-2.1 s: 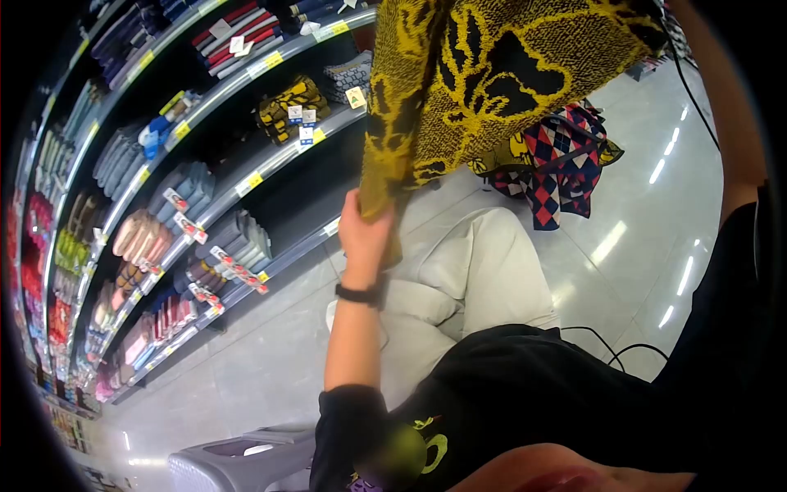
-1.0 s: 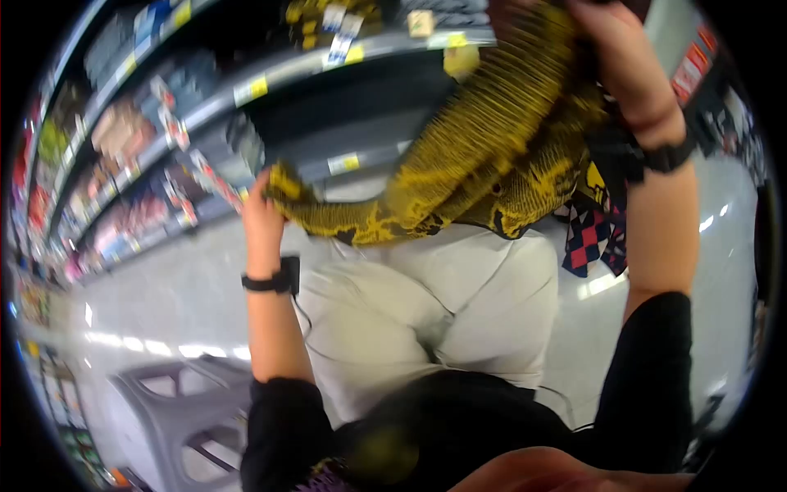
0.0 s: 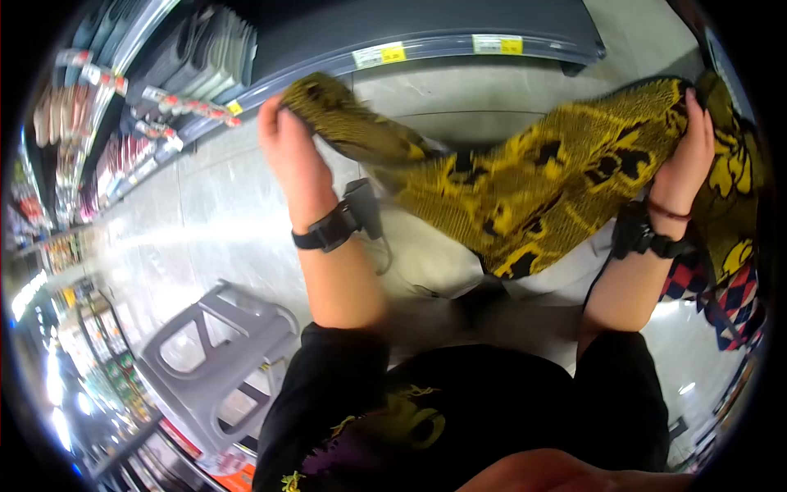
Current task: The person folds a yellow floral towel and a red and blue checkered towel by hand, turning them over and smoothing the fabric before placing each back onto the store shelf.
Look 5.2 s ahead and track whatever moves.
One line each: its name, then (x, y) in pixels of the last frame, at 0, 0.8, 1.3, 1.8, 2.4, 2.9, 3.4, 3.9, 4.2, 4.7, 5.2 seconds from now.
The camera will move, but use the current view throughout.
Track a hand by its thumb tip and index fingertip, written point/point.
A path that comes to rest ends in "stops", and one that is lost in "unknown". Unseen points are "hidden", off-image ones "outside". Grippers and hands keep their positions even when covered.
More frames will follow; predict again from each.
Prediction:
yellow floral towel: (510, 197) (533, 147) (532, 108) (512, 176) (480, 183) (479, 188) (498, 182) (497, 182) (500, 179) (503, 176) (538, 148)
left hand: (293, 98)/(293, 84) (457, 111)/(456, 126) (460, 125)/(467, 114) (482, 137)/(487, 128) (480, 134)/(491, 123) (478, 134)/(484, 112) (476, 132)/(479, 115) (476, 132)/(481, 116) (489, 144)/(488, 114) (500, 152)/(494, 129) (504, 159)/(499, 142)
right hand: (689, 99)/(684, 86) (579, 131)/(586, 100) (496, 150)/(492, 119) (501, 137)/(498, 116) (505, 125)/(498, 112) (502, 120)/(495, 105) (495, 132)/(502, 121) (495, 134)/(501, 123) (502, 127)/(508, 112) (520, 122)/(519, 107) (598, 95)/(602, 83)

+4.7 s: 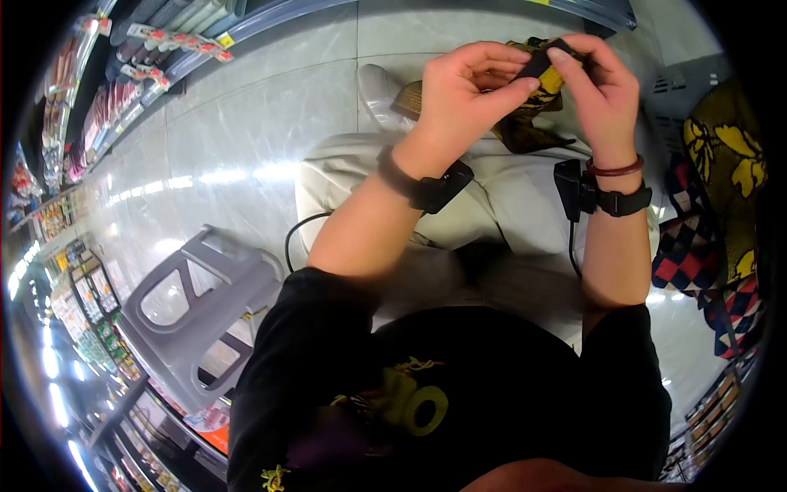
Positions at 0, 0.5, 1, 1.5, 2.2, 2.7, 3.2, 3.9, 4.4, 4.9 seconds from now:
yellow floral towel: (531, 113) (576, 88) (606, 101) (620, 103) (614, 106) (623, 107) (596, 81) (579, 73) (385, 29) (374, 267)
left hand: (531, 86)/(526, 60) (535, 94)/(530, 75) (538, 107)/(528, 92) (550, 127)/(548, 98) (551, 141)/(534, 78) (532, 115)/(513, 99) (480, 47)/(474, 39) (460, 32)/(450, 9) unknown
right hand: (555, 58)/(555, 43) (647, 46)/(651, 37) (729, 104)/(717, 80) unknown

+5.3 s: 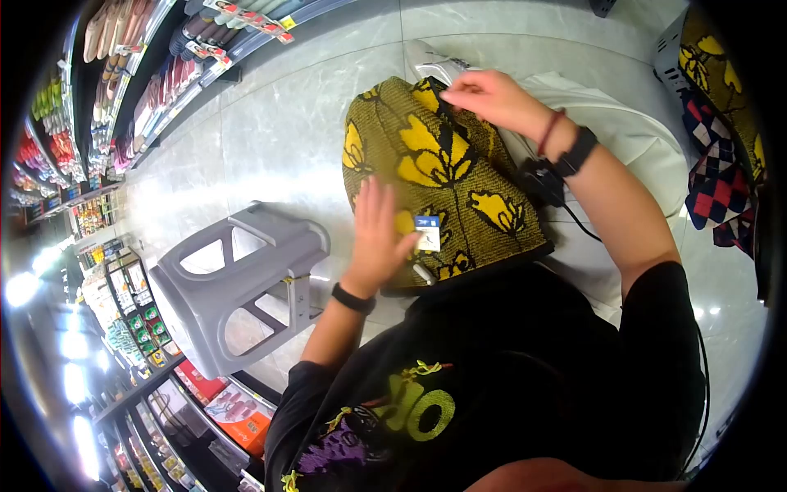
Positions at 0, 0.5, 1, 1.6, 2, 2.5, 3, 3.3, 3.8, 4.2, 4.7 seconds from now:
yellow floral towel: (443, 182) (443, 170) (440, 183) (433, 185) (427, 189) (264, 381) (376, 154) (404, 155) (426, 159) stops
left hand: (409, 229)/(385, 188) (422, 227)/(390, 182) (388, 227)/(368, 197) (399, 297)/(393, 277) (322, 279)/(322, 268) (131, 353)/(115, 353) (220, 154)/(203, 130) (276, 194)/(270, 181) (348, 251)/(349, 238) (371, 251)/(367, 240) (359, 237)/(360, 223)
right hand: (445, 101)/(454, 106) (470, 47)/(466, 45) (466, 116)/(460, 96) (537, 234)/(531, 229) (542, 224)/(536, 214) unknown

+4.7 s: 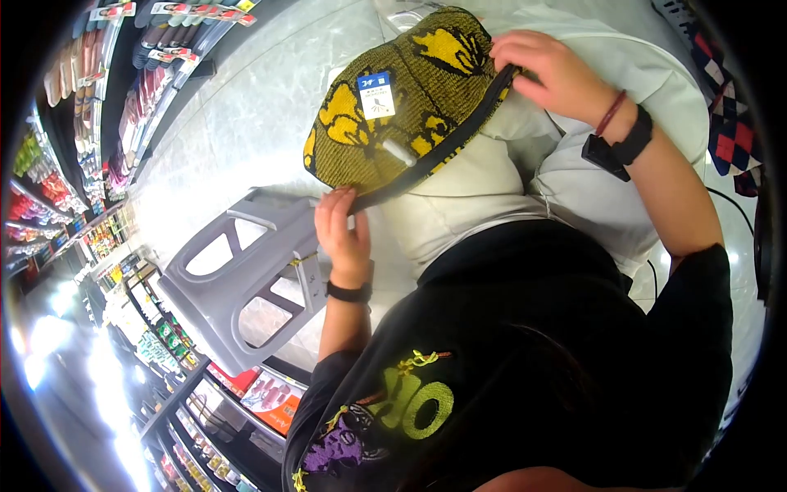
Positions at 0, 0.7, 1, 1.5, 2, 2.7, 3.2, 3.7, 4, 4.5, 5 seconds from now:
yellow floral towel: (406, 108) (392, 99) (394, 108) (398, 113) (419, 127) (403, 140) (428, 128) (448, 87) (421, 80) (273, 2) hidden
left hand: (352, 209)/(350, 193) (330, 172)/(343, 158) (348, 175)/(353, 166) (334, 198)/(347, 174) (341, 223)/(345, 177) (386, 157)/(399, 114) (387, 133)/(411, 116) (336, 81)/(382, 61) (253, 133)/(355, 65) (232, 124)/(267, 24) unknown
right hand: (520, 78)/(507, 62) (396, 141)/(370, 114) (414, 117)/(398, 76) (496, 43)/(478, 40) (532, 47)/(503, 37) (442, 185)/(392, 93) (427, 243)/(392, 188) outside outside unknown

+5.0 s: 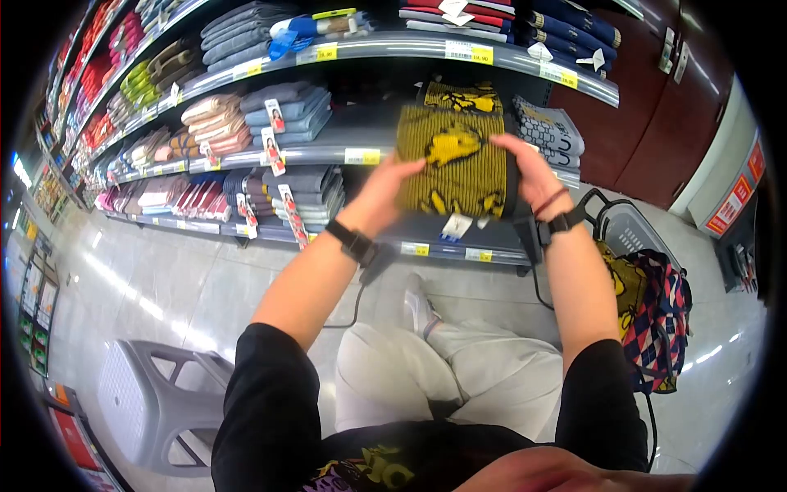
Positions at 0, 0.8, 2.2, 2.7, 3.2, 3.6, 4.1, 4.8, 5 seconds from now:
yellow floral towel: (455, 162) (462, 96) (463, 97) (463, 97) (463, 97) (463, 97) hidden hidden hidden
red and blue checkered towel: (664, 289) (664, 289) (682, 211) (641, 277) (600, 325) (530, 344) (464, 383) (483, 382) (481, 382)
left hand: (421, 161)/(427, 151) (428, 82)/(416, 78) (528, 294)/(510, 243) unknown
right hand: (494, 139)/(481, 141) (498, 78)/(493, 80) unknown

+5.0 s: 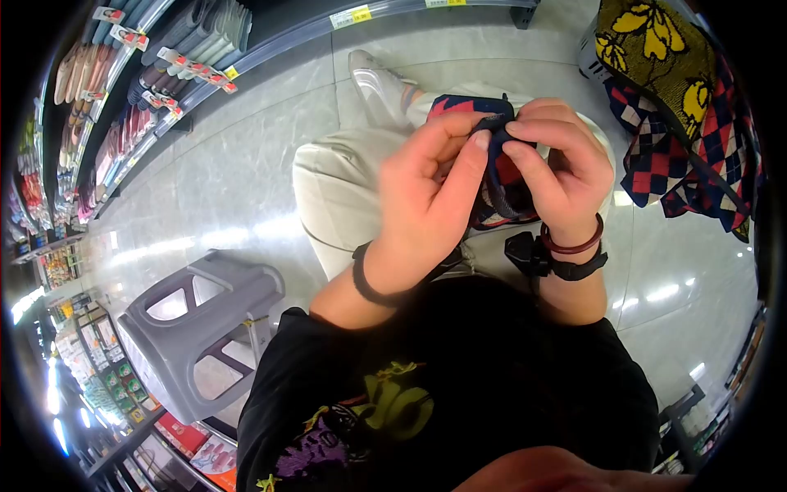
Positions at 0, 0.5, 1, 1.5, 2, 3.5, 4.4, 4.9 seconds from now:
red and blue checkered towel: (494, 170) (480, 160) (477, 149) (515, 151) (537, 160) (576, 166) (652, 40) (543, 202)
left hand: (481, 137)/(491, 121) (480, 156)/(498, 134) (491, 166)/(497, 128) (493, 178)/(475, 163) (457, 170)/(459, 153) (435, 205)/(438, 192) unknown
right hand: (501, 145)/(514, 129) (503, 151)/(512, 138) (510, 140)/(517, 112) (553, 129)/(571, 103) (698, 80)/(691, 43) unknown

